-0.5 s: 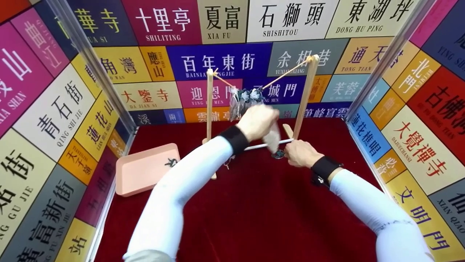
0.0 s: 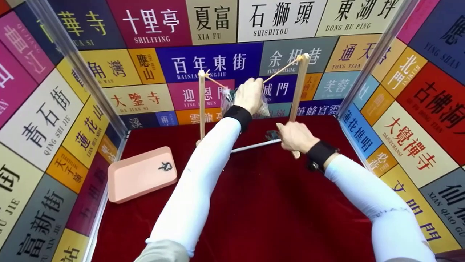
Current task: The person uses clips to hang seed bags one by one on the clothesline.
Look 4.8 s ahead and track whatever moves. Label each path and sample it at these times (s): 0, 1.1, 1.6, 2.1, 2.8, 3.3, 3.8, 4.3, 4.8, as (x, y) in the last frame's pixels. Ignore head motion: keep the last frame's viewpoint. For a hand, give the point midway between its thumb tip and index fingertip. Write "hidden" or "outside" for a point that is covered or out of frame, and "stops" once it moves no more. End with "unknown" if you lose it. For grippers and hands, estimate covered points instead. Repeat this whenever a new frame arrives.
dark teal plastic clip: (272, 135) (264, 93) stops
left hand: (264, 85) (262, 90) (261, 98) (226, 128) (171, 157) (178, 164) (175, 168) (175, 169) (182, 153)
right hand: (288, 133) (279, 92) (285, 111) (288, 125) (289, 144) (285, 150) (284, 155) stops

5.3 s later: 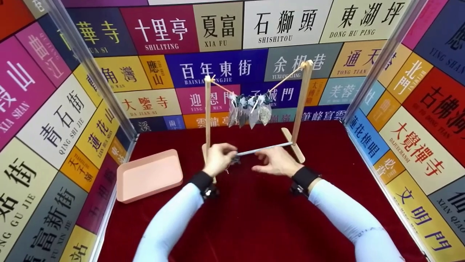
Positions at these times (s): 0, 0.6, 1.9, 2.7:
dark teal plastic clip: (235, 159) (251, 153) (261, 149) (237, 93)
left hand: (241, 148) (240, 145) (233, 141) (228, 95)
right hand: (259, 159) (262, 155) (274, 151) (256, 96)

